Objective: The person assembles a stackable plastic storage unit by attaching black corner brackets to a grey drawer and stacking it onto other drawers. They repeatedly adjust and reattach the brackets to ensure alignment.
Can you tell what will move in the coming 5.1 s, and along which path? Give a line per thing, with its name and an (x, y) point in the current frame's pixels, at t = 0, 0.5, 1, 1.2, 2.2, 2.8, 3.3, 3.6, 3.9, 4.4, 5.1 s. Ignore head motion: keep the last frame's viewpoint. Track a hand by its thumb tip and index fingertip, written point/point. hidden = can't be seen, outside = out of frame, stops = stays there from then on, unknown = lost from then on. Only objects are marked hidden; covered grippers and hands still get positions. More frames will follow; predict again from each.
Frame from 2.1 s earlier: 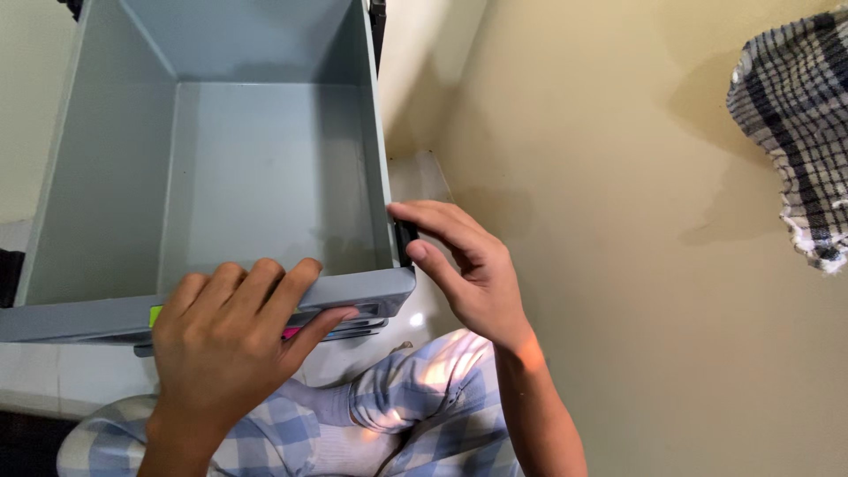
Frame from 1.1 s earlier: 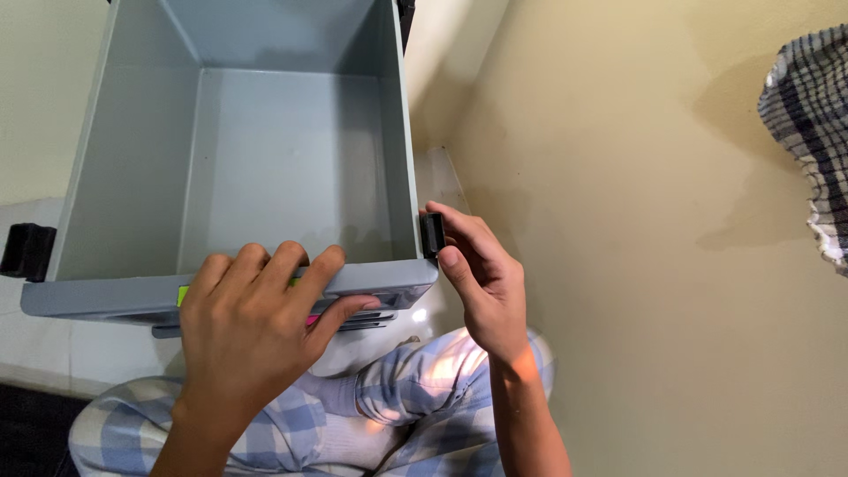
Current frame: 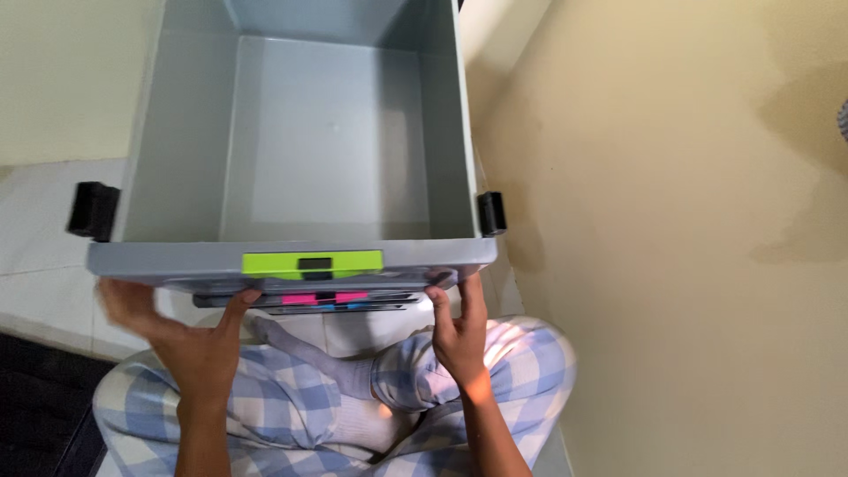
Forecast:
grey drawer with green latch: (307, 146) (314, 143) (315, 145) (310, 146) (321, 149) (327, 145) (333, 147) (338, 146) (328, 157) stops
grey drawer with pink latch: (323, 298) (354, 281) (355, 279) (353, 278) (356, 274) (356, 266) (360, 265) (360, 263) (355, 262) (350, 268) (349, 277)
left hand: (257, 293)/(122, 277) (288, 305)/(240, 263) (288, 307)/(252, 277) (284, 302)/(261, 276) (288, 297)/(255, 269) (286, 291)/(261, 260) (276, 289)/(258, 259) (280, 286)/(255, 256) (272, 288)/(254, 266) (277, 308)/(246, 278) (273, 303)/(244, 278)
right hand: (431, 288)/(446, 257) (465, 253)/(464, 230) (438, 264)/(450, 237) (437, 263)/(448, 238) (430, 262)/(440, 243) (431, 261)/(438, 253) (434, 263)/(435, 253) (433, 262)/(435, 257) (434, 268)/(442, 245) (433, 276)/(445, 252) (420, 279)/(441, 255)

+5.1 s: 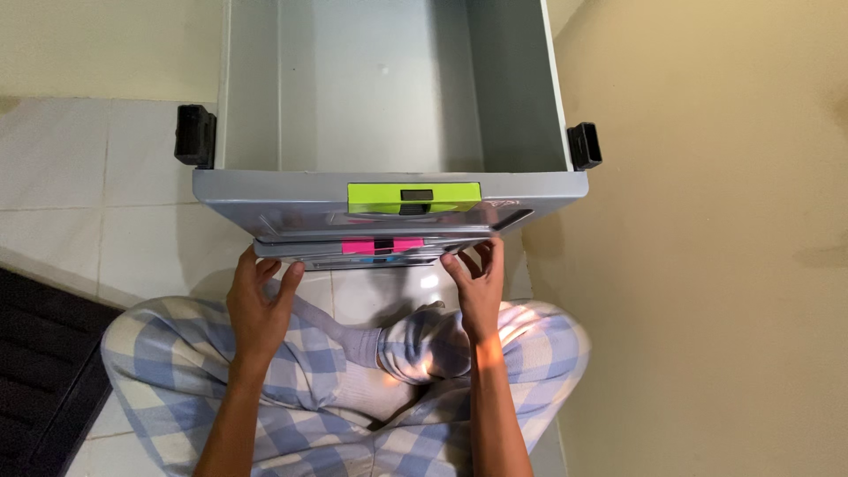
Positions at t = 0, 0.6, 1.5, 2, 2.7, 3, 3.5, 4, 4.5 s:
grey drawer with pink latch: (382, 246) (378, 260) (380, 278) (380, 287) (378, 277) (377, 263) (379, 251) (379, 233) (381, 229)
left hand: (299, 265)/(269, 238) (288, 272)/(266, 251) (298, 311)/(277, 280) (297, 323)/(268, 308) (298, 318)/(257, 219) (295, 297)/(268, 203) (298, 280)/(270, 195) (299, 247)/(269, 207) (302, 240)/(271, 198)
right hand: (449, 257)/(471, 234) (489, 242)/(484, 216) (465, 298)/(481, 272) (459, 311)/(481, 285) (457, 300)/(483, 241) (452, 286)/(477, 224) (453, 267)/(464, 227) (455, 237)/(471, 216) (456, 229)/(465, 216)

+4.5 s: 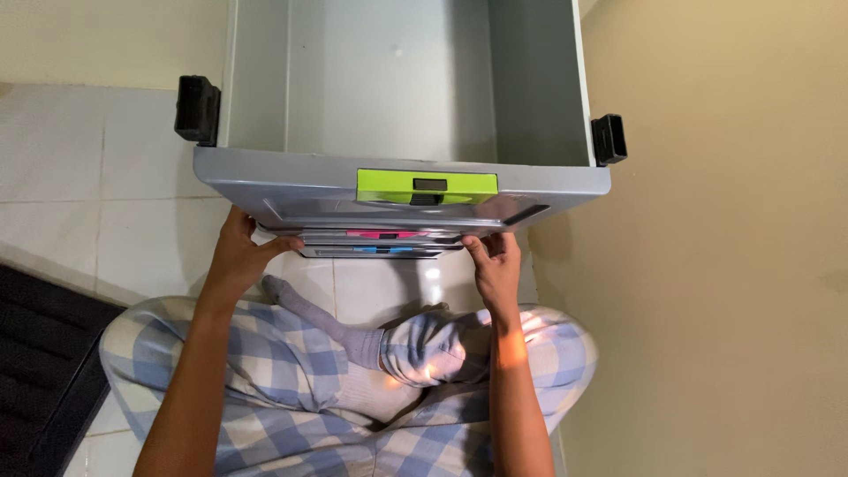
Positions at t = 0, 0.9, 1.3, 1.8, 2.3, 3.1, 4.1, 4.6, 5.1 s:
left hand: (305, 245)/(273, 200) (223, 207)/(259, 173) (217, 202)/(233, 167) (220, 198)/(235, 165) (197, 189)/(237, 149) (201, 180)/(232, 144) (235, 208)/(256, 150) (250, 214)/(231, 146) (259, 220)/(272, 201)
right hand: (465, 236)/(474, 223) (549, 226)/(520, 195) (523, 206)/(513, 187) (522, 203)/(510, 186) (603, 208)/(569, 158) (591, 188)/(597, 156) (615, 187)/(588, 137) (576, 186)/(587, 159) (506, 213)/(493, 195)

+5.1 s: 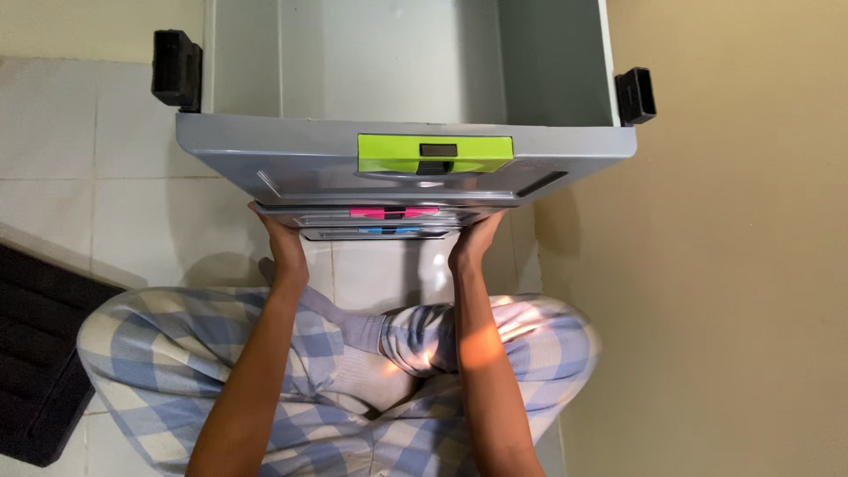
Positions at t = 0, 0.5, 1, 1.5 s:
left hand: (255, 211)/(269, 192) (271, 215)/(287, 200) (276, 226)/(289, 211) (284, 224)/(297, 219)
right hand: (511, 206)/(497, 188) (500, 195)/(488, 182) (481, 214)/(466, 215) (486, 221)/(462, 223)

